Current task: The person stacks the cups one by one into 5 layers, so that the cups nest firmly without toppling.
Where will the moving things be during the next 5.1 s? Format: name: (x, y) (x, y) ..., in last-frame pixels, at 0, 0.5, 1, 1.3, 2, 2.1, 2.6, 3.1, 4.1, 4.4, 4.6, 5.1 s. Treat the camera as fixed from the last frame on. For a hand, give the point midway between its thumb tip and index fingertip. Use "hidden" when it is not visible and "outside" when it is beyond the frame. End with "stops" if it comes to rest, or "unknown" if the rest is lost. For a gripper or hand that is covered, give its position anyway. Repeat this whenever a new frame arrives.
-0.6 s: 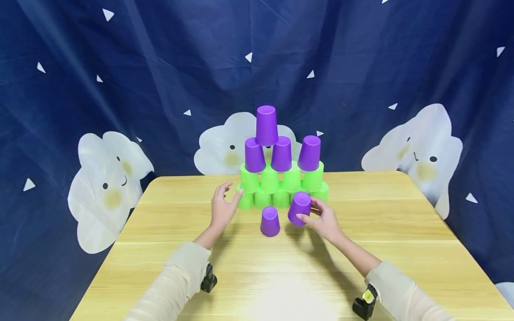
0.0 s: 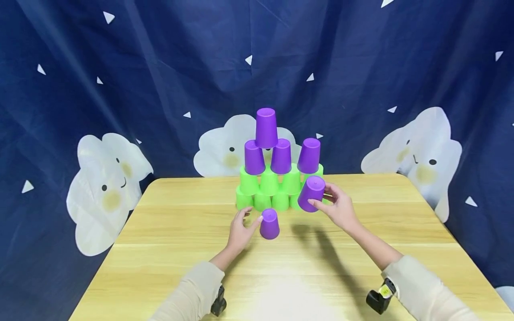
purple plastic cup: (312, 193) (318, 169) (317, 141) (310, 132) (304, 126) (304, 125) (300, 125) stops
purple plastic cup: (270, 224) (270, 223) (270, 223) (270, 224) (269, 225) (269, 224) (262, 217) (262, 200) (261, 169) (260, 157) (260, 147) (264, 129)
left hand: (255, 213) (268, 223) (269, 225) (269, 225) (268, 226) (267, 225) (261, 216) (261, 199) (259, 169) (259, 157) (258, 148) (263, 130)
right hand: (313, 194) (321, 170) (319, 140) (312, 130) (306, 123) (305, 122) (302, 122) (301, 123) (300, 124) (300, 126) stops

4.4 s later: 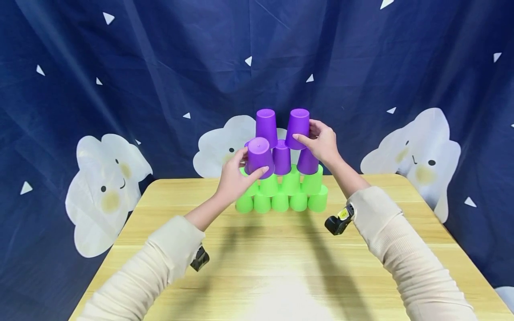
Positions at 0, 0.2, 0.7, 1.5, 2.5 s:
purple plastic cup: (260, 158) (260, 148) (264, 130) (272, 99) (283, 95)
left hand: (259, 158) (259, 149) (263, 131) (270, 99) (280, 92)

